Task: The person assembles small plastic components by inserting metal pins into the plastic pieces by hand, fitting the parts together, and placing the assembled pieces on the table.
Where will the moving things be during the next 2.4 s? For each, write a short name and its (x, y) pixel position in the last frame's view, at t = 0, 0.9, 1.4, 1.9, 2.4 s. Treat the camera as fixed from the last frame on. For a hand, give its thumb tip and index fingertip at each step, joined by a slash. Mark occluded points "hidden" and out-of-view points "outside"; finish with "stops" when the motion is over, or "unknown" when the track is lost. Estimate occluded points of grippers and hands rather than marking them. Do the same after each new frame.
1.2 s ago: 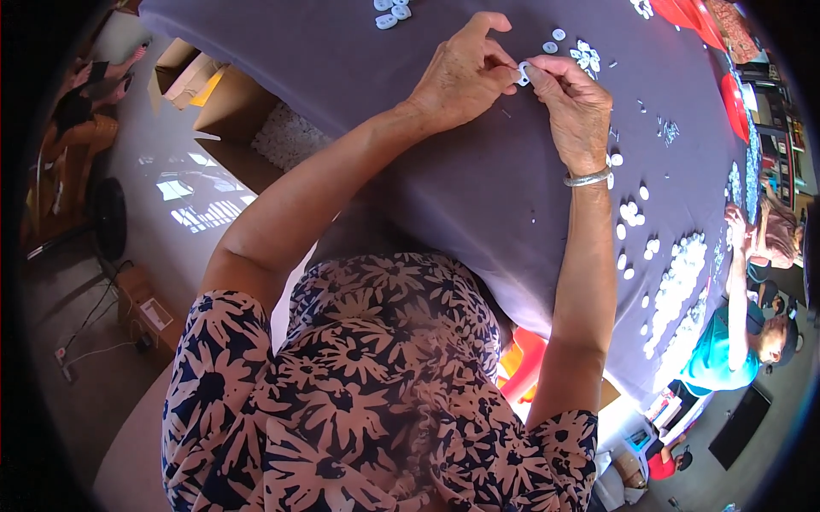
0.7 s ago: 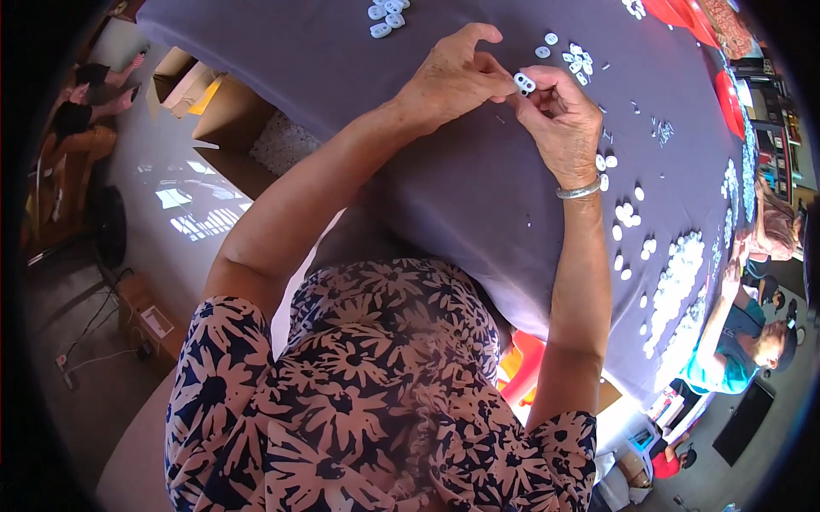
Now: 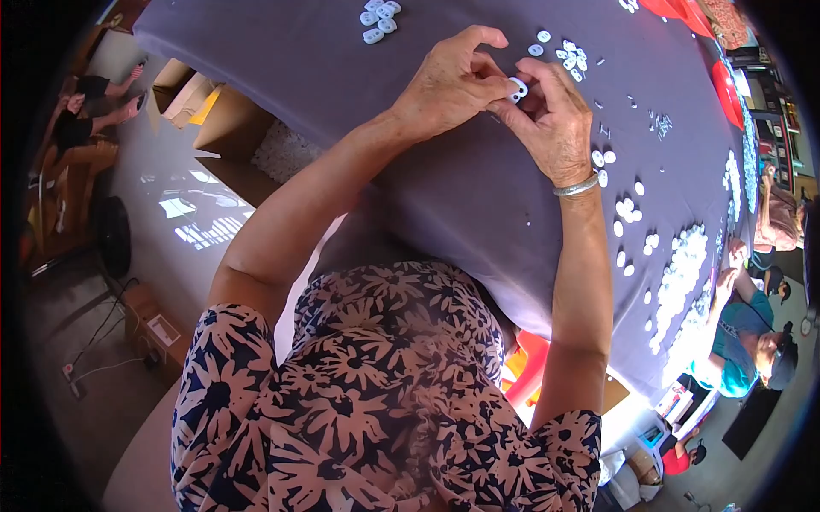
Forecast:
small white oval plastic piece: (516, 90) (466, 43) (435, 19) hidden hidden
left hand: (514, 85)/(507, 50) (508, 94)/(532, 73) (427, 7)/outside (602, 86)/(609, 89) unknown
right hand: (503, 96)/(520, 70) (493, 104)/(515, 108) (569, 68)/(576, 86) (591, 74)/(594, 90) (594, 77)/(599, 87)

